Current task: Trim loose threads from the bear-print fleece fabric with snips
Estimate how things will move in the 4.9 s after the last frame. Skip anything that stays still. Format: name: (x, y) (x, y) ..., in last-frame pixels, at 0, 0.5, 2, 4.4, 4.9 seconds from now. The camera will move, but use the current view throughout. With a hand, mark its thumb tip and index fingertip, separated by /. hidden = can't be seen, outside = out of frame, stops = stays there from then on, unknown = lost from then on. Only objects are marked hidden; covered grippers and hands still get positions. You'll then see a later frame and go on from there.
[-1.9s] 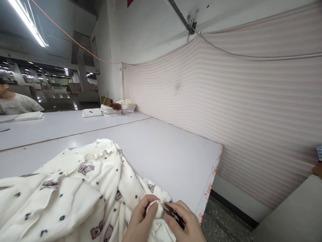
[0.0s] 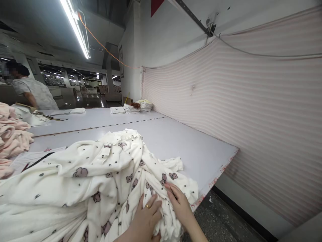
black thread snips: (171, 190) hidden (175, 144) (104, 149) (104, 149)
white bear-print fleece bundle: (106, 188) (87, 214) (128, 169) (102, 173) (99, 174)
left hand: (158, 238)/(164, 221) (119, 202)/(126, 203) unknown
right hand: (169, 190)/(165, 185) (158, 205)/(155, 200) (173, 142)/(170, 142) (96, 149)/(99, 152) (101, 150)/(102, 151)

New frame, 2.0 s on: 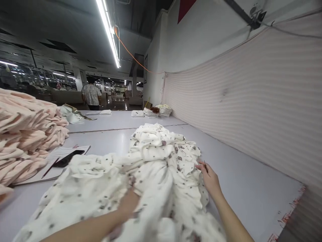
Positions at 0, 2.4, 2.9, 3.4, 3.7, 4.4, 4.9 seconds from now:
black thread snips: (206, 167) (116, 169) (118, 163) (84, 194) (110, 173) (99, 185) (88, 190)
white bear-print fleece bundle: (143, 188) (111, 200) (109, 197) (111, 194) (111, 193) (101, 194) (97, 196)
right hand: (203, 164)/(198, 161) (107, 167)/(111, 170) (115, 163)/(116, 165) (83, 193)/(86, 188) (106, 172)/(110, 173) (97, 185)/(97, 186) (84, 193)/(89, 187)

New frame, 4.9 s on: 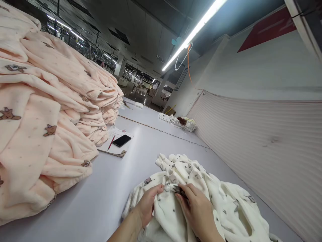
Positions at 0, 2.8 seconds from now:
black thread snips: (182, 192) (147, 188)
white bear-print fleece bundle: (196, 204) (189, 196)
left hand: (165, 189)/(169, 187) (155, 219)/(158, 215)
right hand: (180, 194)/(178, 188) (148, 190)/(145, 188)

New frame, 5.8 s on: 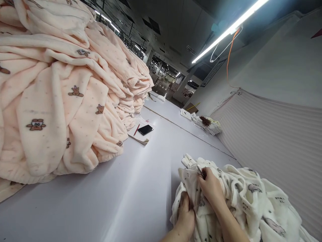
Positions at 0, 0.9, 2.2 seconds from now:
black thread snips: (202, 173) (218, 189) (242, 186)
white bear-print fleece bundle: (234, 205) (258, 223) (271, 228)
left hand: (193, 206)/(186, 190) (194, 201)/(192, 198) unknown
right hand: (200, 174)/(200, 173) (222, 189)/(219, 188) (244, 185)/(244, 184)

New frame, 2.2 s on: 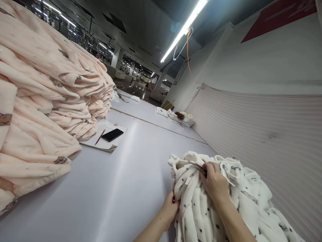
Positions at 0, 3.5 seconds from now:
black thread snips: (202, 170) (269, 164)
white bear-print fleece bundle: (224, 202) (257, 176)
right hand: (203, 169)/(204, 167) (261, 159)/(258, 161)

